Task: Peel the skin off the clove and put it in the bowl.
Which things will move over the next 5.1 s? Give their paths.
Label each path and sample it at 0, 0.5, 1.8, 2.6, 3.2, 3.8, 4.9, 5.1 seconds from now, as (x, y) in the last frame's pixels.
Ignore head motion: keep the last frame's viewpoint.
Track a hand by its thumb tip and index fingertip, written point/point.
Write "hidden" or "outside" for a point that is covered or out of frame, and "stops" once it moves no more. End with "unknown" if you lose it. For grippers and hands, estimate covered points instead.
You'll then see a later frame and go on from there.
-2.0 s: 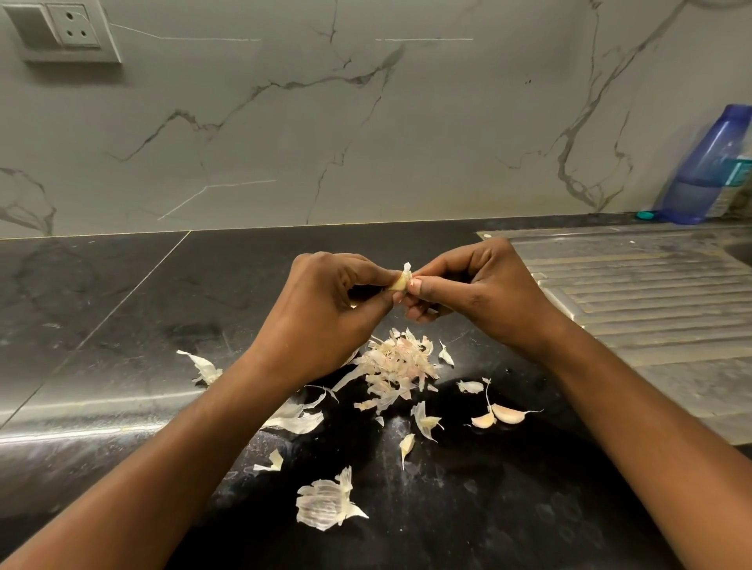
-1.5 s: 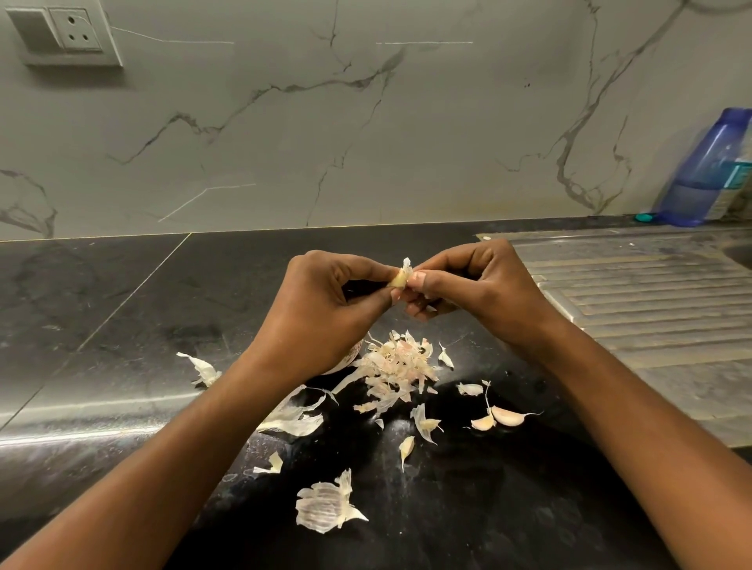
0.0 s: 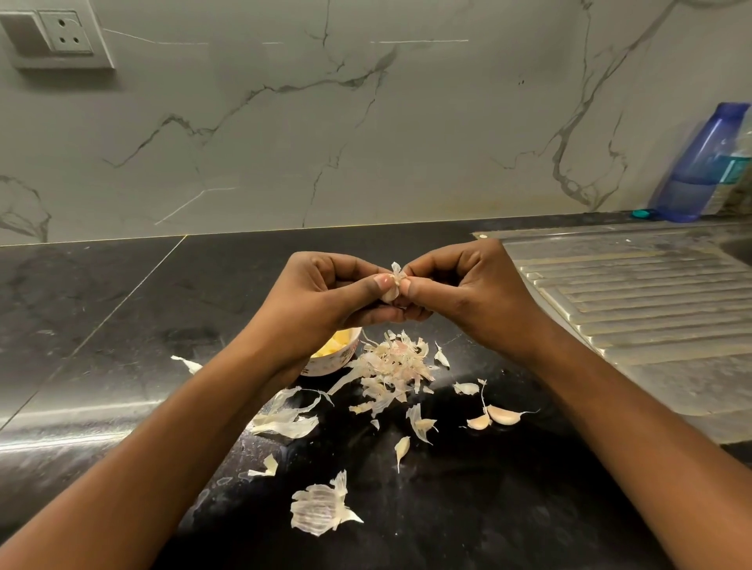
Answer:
small garlic clove: (395, 287) (401, 293) (394, 288) (398, 280) (395, 282) (383, 287) (390, 266) (386, 266)
left hand: (382, 288)/(394, 285) (381, 279)/(395, 274) (382, 288)/(383, 261) (386, 292)/(383, 271) (386, 294)/(389, 281) (385, 291)/(385, 274) (372, 284)/(378, 269) (368, 281)/(378, 270)
right hand: (405, 281)/(396, 281) (412, 275)/(404, 274) (409, 275)/(404, 277) (418, 260)/(409, 267) (420, 261)/(408, 261) (407, 287)/(399, 285) (417, 278)/(413, 277) (409, 298)/(406, 286)

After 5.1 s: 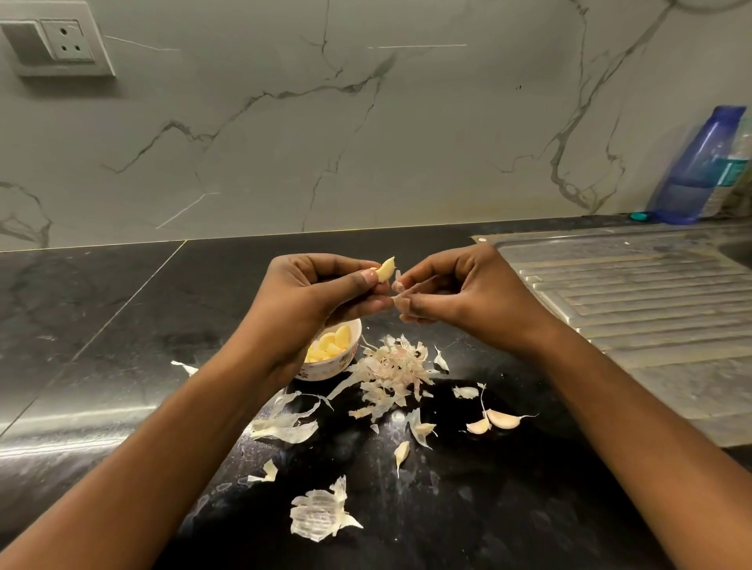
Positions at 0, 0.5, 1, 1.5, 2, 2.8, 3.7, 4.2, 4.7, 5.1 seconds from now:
small garlic clove: (384, 270) (383, 276) (387, 281) (384, 280) (386, 280) (385, 284) (391, 280) (387, 283) (390, 289) (374, 279)
left hand: (366, 285)/(377, 275) (370, 288)/(374, 281) (374, 291)/(377, 284) (369, 288)/(374, 284) (373, 292)/(381, 286) (376, 293)/(382, 289) (381, 293)/(387, 289) (373, 284)/(384, 290) (386, 304)/(389, 289) (362, 280)/(373, 276)
right hand: (408, 302)/(405, 290) (403, 300)/(404, 293) (413, 298)/(398, 293) (403, 289)/(394, 291) (402, 293)/(392, 289) (397, 295)/(389, 294) (404, 292)/(396, 292) (404, 291)/(398, 295) (398, 298)/(396, 301) (407, 305)/(407, 297)

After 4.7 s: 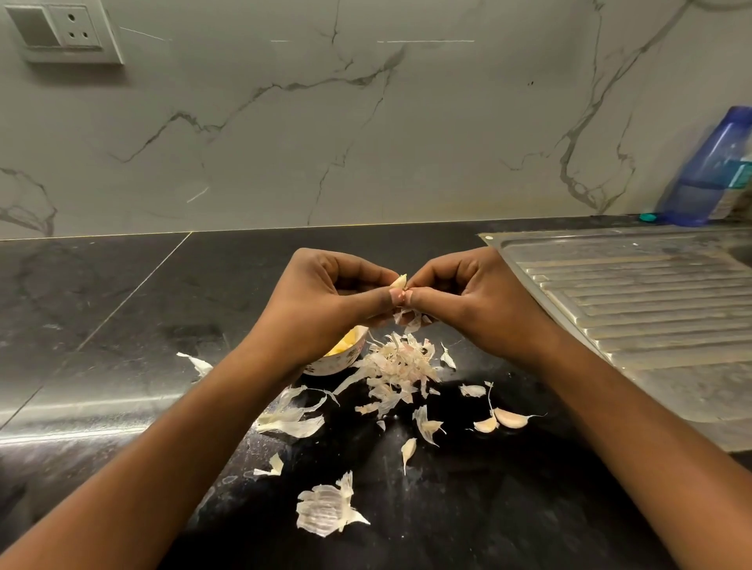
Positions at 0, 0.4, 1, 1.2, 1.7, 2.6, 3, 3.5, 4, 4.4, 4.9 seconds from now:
small garlic clove: (399, 284) (383, 274) (398, 295) (400, 304) (406, 298) (382, 296) (343, 307) hidden hidden hidden hidden
pinkish garlic clove with thin tail: (511, 417) (511, 417) (511, 417) (511, 417) (511, 417) (511, 417) (511, 417) (511, 417) (513, 419) (492, 387) (409, 295)
left hand: (395, 299)/(398, 285) (372, 274)/(383, 271) (383, 296)/(390, 286) (386, 301)/(395, 293) (387, 296)/(396, 283) (373, 292)/(376, 274) (339, 297)/(340, 290) (340, 303)/(335, 299) (423, 340)/(423, 343) (417, 331)/(416, 335) (401, 317)/(399, 296)
right hand: (407, 294)/(405, 297) (416, 301)/(415, 293) (413, 299)/(409, 294) (412, 304)/(410, 304) (419, 292)/(418, 295) (414, 308)/(418, 316) (417, 317)/(414, 320) (436, 337)/(427, 329) (504, 416)/(498, 402) (488, 382)/(481, 375) (427, 299)/(415, 280)

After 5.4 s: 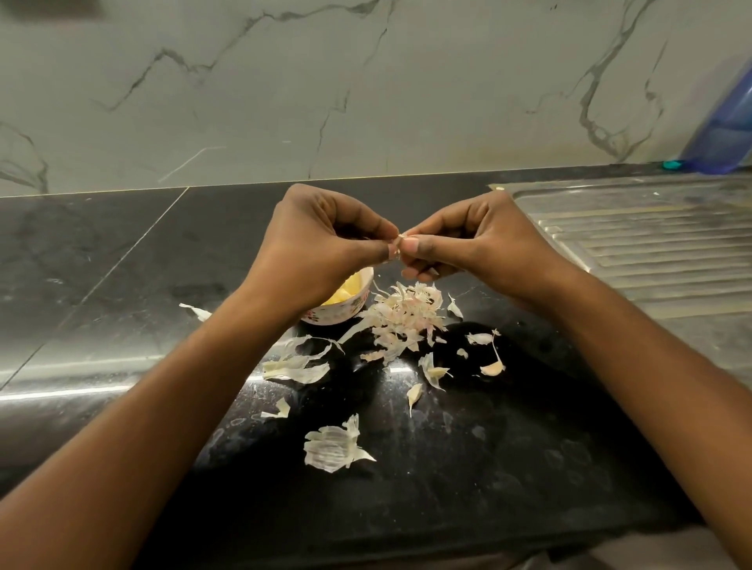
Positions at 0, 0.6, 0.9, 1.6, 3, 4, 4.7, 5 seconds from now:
pinkish garlic clove with thin tail: (397, 246) (396, 242) (394, 241) (394, 239) (397, 233) (395, 227) (399, 248) (400, 249)
left hand: (393, 248)/(390, 236) (393, 248)/(387, 239) (389, 250)/(387, 242) (388, 250)/(389, 243) (389, 243)/(392, 236) (383, 249)/(392, 241) (388, 260)/(389, 256) (390, 260)/(389, 257)
right hand: (416, 246)/(408, 244) (406, 248)/(396, 239) (405, 244)/(394, 247) (406, 237)/(401, 238) (414, 242)/(407, 241) (428, 223)/(429, 232) (409, 250)/(407, 248) (412, 251)/(408, 251)

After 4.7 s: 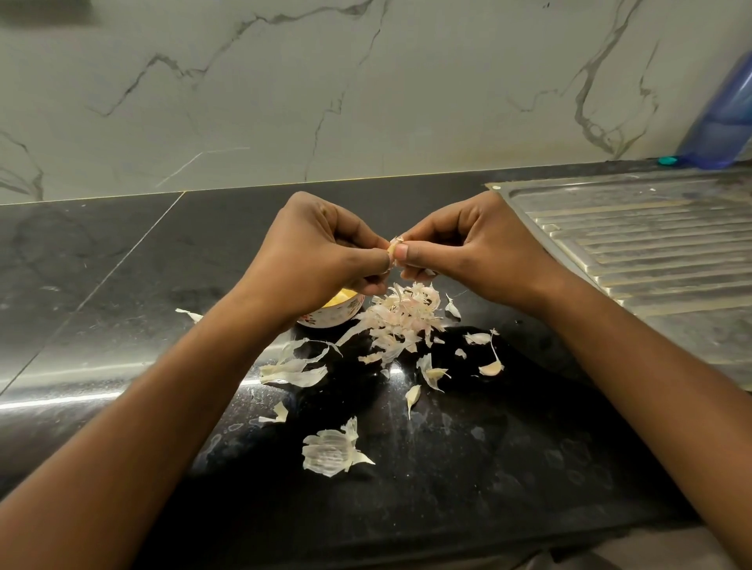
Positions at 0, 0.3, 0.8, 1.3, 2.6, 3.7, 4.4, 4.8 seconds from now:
pinkish garlic clove with thin tail: (395, 249) (396, 250) (396, 246) (394, 235) (400, 233) (399, 227) (397, 241) (399, 240)
left hand: (384, 261)/(385, 258) (386, 262)/(385, 258) (384, 260)/(385, 258) (382, 254)/(386, 244) (390, 250)/(396, 238) (382, 250)/(390, 240) (380, 261)/(387, 252) (388, 262)/(392, 251)
right hand: (405, 251)/(403, 249) (408, 251)/(405, 252) (416, 246)/(404, 250) (414, 242)/(406, 245) (410, 244)/(405, 242) (420, 233)/(417, 235) (414, 242)/(412, 239) (416, 241)/(411, 239)

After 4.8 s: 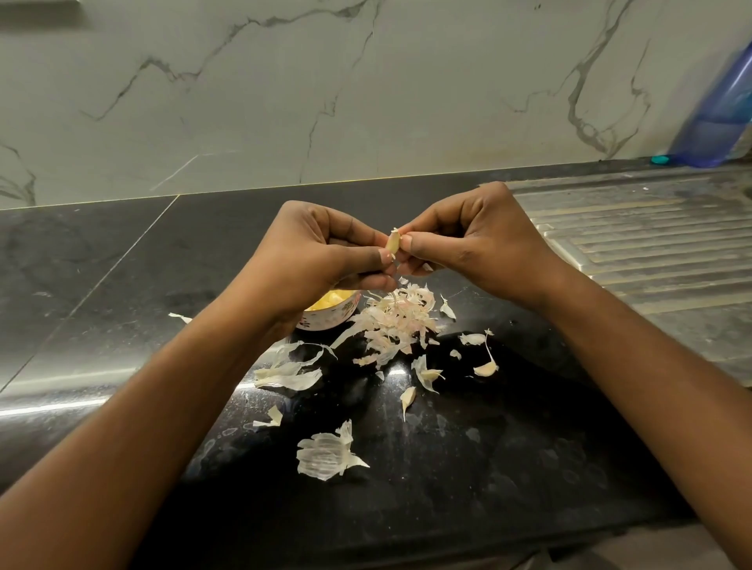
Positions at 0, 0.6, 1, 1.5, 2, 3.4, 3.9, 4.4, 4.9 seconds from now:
left hand: (381, 264)/(386, 253) (380, 253)/(390, 244) (377, 242)/(377, 233) (381, 244)/(383, 230) (382, 255)/(387, 239) (377, 237)/(378, 235) (380, 243)/(382, 242) (384, 243)/(387, 238) (386, 249)/(387, 239)

